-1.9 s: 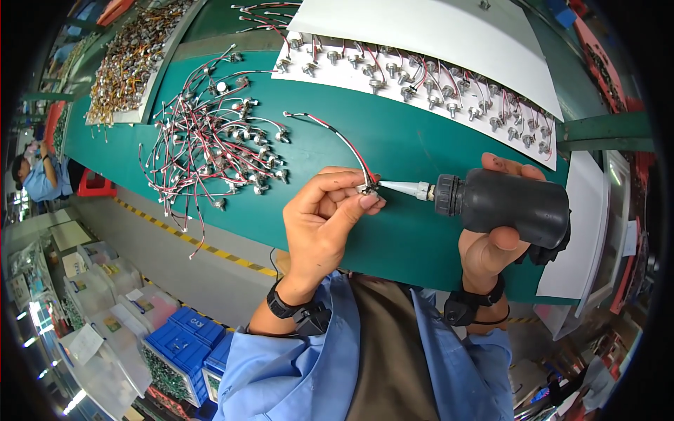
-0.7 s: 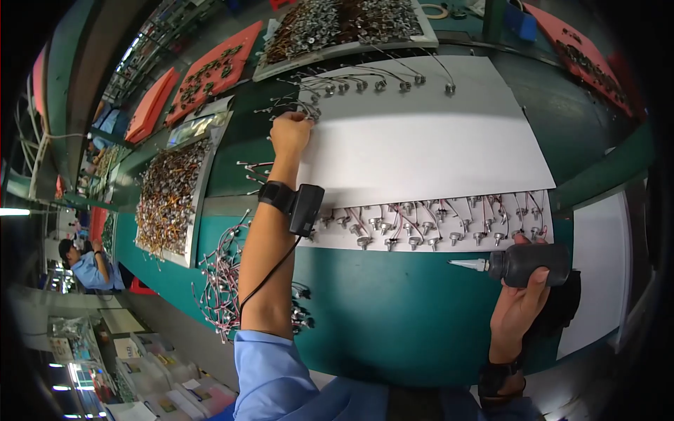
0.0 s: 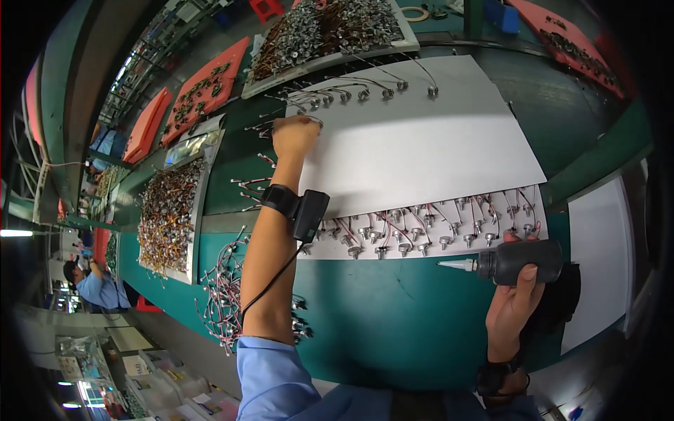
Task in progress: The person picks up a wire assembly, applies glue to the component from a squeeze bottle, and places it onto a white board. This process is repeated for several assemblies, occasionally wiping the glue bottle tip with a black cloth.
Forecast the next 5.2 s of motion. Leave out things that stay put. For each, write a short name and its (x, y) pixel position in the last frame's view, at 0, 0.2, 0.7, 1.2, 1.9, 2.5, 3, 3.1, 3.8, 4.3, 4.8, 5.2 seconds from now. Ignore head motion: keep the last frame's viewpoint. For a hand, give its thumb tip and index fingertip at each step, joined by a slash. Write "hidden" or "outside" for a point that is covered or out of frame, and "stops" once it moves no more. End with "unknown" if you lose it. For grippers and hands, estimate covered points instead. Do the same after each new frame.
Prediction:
dark glue squeeze bottle: (516, 263) (515, 263) (485, 271) (481, 278) (465, 310) (432, 353) (424, 358) (423, 360) (425, 358) (429, 356) (458, 312) (495, 281)
wire assembly with metal component: hidden hidden hidden (195, 314) (338, 344) (354, 346) (356, 347) (356, 347) (352, 347) (352, 348) (283, 346) (295, 109)
left hand: (310, 125)/(307, 124) (288, 136)/(284, 133) (292, 311)/(285, 308) (198, 317)/(195, 310) (340, 350)/(336, 337) (348, 353)/(345, 343) (353, 354)/(349, 344) (353, 353)/(350, 345) (351, 354)/(347, 345) (350, 356)/(348, 345) (282, 350)/(277, 335) (299, 114)/(294, 112)
right hand: (535, 271)/(533, 236) (534, 267)/(531, 234) (510, 268)/(491, 248) (503, 273)/(487, 254) (483, 327)/(478, 267) (439, 393)/(448, 308) (435, 407)/(443, 322) (431, 407)/(441, 325) (432, 406)/(446, 322) (435, 399)/(449, 319) (471, 332)/(471, 273) (512, 292)/(509, 249)

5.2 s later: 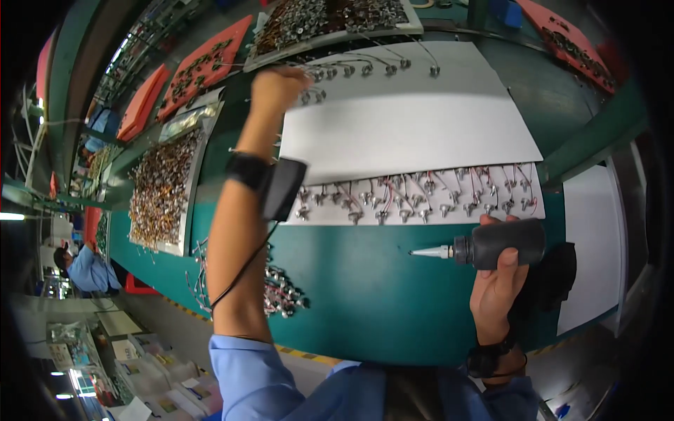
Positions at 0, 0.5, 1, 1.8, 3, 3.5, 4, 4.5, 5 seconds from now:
dark glue squeeze bottle: (499, 244) (507, 232) (500, 233) (491, 241) (454, 294) (433, 317) stops
wire assembly with metal component: (305, 76) (335, 97) hidden hidden hidden hidden hidden hidden hidden
wire assembly with metal component: hidden hidden hidden (284, 301) (337, 302) (358, 306) (357, 309) stops
left hand: (310, 79)/(305, 79) (324, 93)/(314, 93) (271, 296)/(264, 290) (291, 305)/(278, 299) (340, 309)/(339, 293) (353, 314)/(352, 305) (354, 316)/(352, 307) stops
right hand: (518, 252)/(512, 216) (524, 234)/(517, 206) (517, 229)/(499, 212) (512, 234)/(492, 217) (466, 318)/(470, 251) (434, 354)/(449, 269) (428, 353)/(451, 269) (432, 360)/(449, 275) (431, 360)/(448, 276)

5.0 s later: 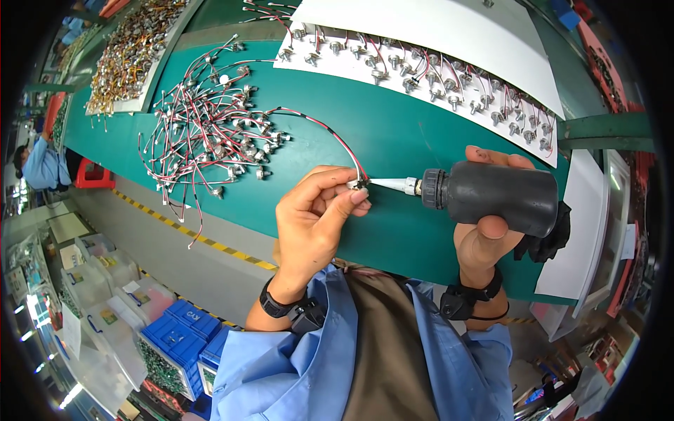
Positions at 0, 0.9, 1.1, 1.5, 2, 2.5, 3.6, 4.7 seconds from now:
dark glue squeeze bottle: (492, 195) (542, 151) (540, 149) (539, 150) (526, 140) (522, 140) (519, 198) (509, 201)
wire assembly with metal component: (358, 182) outside outside outside stops
wire assembly with metal component: hidden hidden hidden hidden hidden (274, 125) (353, 173) (371, 178)
left hand: (357, 194)/(355, 177) outside outside outside (273, 153)/(263, 148) (296, 130)/(284, 120) (352, 183)/(348, 166) (368, 188)/(365, 172)
right hand: (497, 251)/(515, 150) (556, 155)/(547, 136) (552, 154)/(545, 137) (555, 152)/(546, 134) (555, 142)/(531, 125) (547, 138)/(524, 121) (537, 244)/(541, 151) (512, 273)/(533, 159)

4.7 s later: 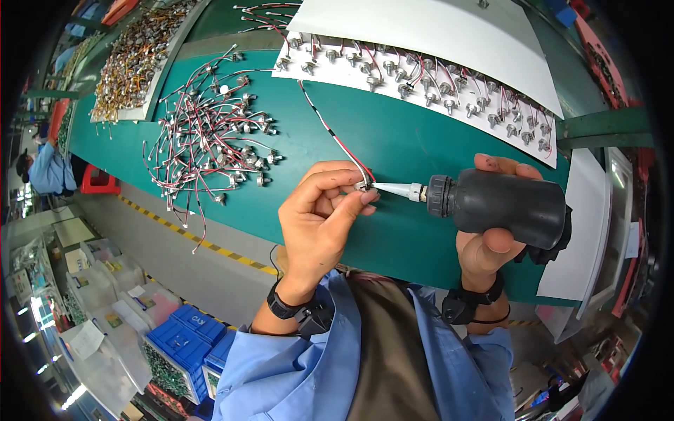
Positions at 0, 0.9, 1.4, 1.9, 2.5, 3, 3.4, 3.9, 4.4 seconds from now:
dark glue squeeze bottle: (499, 204) (530, 167) (544, 157) (543, 163) (529, 147) (525, 146) (520, 153) (532, 170) (506, 204)
wire assembly with metal component: (365, 184) (256, 11) outside stops
wire assembly with metal component: hidden hidden hidden hidden hidden hidden (190, 180) (305, 163) (367, 177)
left hand: (362, 194)/(359, 179) (255, 17)/(239, 6) outside outside (225, 169)/(237, 157) (263, 181)/(254, 176) (194, 186)/(195, 171) (309, 173)/(303, 151) (364, 187)/(361, 174)
right hand: (502, 276)/(524, 161) (543, 186)/(542, 142) (557, 167)/(552, 141) (566, 175)/(553, 141) (555, 151)/(535, 126) (550, 148)/(530, 124) (547, 156)/(526, 128) (558, 189)/(543, 138) (512, 272)/(530, 160)

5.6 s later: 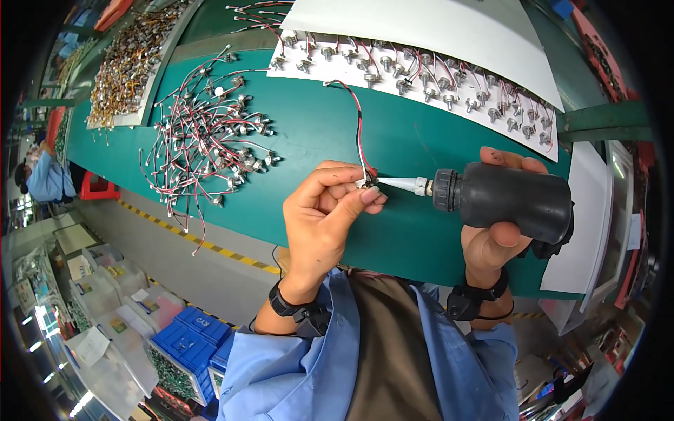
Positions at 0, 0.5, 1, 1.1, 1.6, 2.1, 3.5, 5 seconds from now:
dark glue squeeze bottle: (505, 199) (503, 185) (546, 159) (553, 159) (567, 157) (597, 262) (493, 159) (521, 132)
black cloth: (549, 247) (549, 247) (549, 247) (549, 247) (549, 247) (549, 247) (436, 198) (408, 226)
wire assembly with metal component: (366, 182) (357, 178) outside outside outside outside stops
left hand: (365, 192)/(362, 176) (357, 191)/(355, 174) outside outside outside (524, 225)/(521, 211) (396, 185)/(400, 168) (352, 188)/(357, 172)
right hand: (508, 269)/(530, 154) (513, 233)/(524, 137) (559, 178)/(554, 137) (567, 176)/(560, 139) (583, 170)/(570, 144) (611, 282)/(610, 258) (516, 153)/(488, 134) (552, 131)/(526, 111)

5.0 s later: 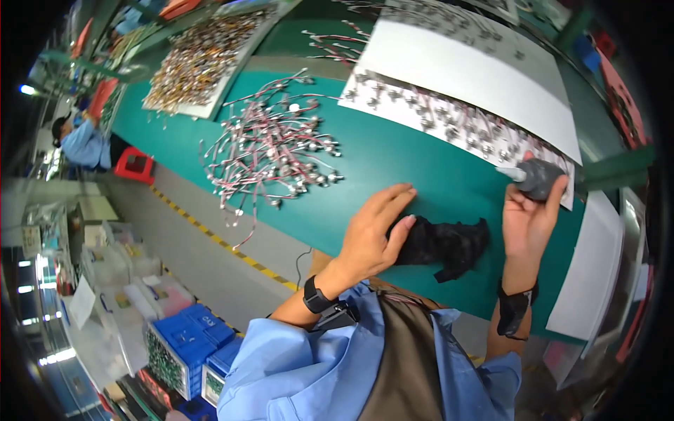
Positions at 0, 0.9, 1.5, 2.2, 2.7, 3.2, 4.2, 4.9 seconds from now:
dark glue squeeze bottle: (537, 179) (533, 183) (524, 177) (513, 213) (510, 213) (511, 213) (511, 211) (559, 191)
black cloth: (442, 244) (430, 237) stops
wire assembly with metal component: hidden (217, 148) (329, 156) (406, 201) (406, 202) (406, 200) (404, 202) (287, 40)
left hand: (398, 212)/(405, 199) (215, 151)/(216, 136) (326, 162)/(326, 141) (401, 208)/(402, 194) (402, 210)/(404, 194) (402, 210)/(404, 194) (401, 212)/(401, 197) (297, 39)/(294, 29)
right hand: (562, 178)/(542, 161) (558, 183)/(540, 168) (555, 180)/(530, 152) (524, 241)/(524, 178) (520, 243)/(525, 178) (519, 254)/(528, 180) (518, 245)/(526, 178) (580, 198)/(567, 173)

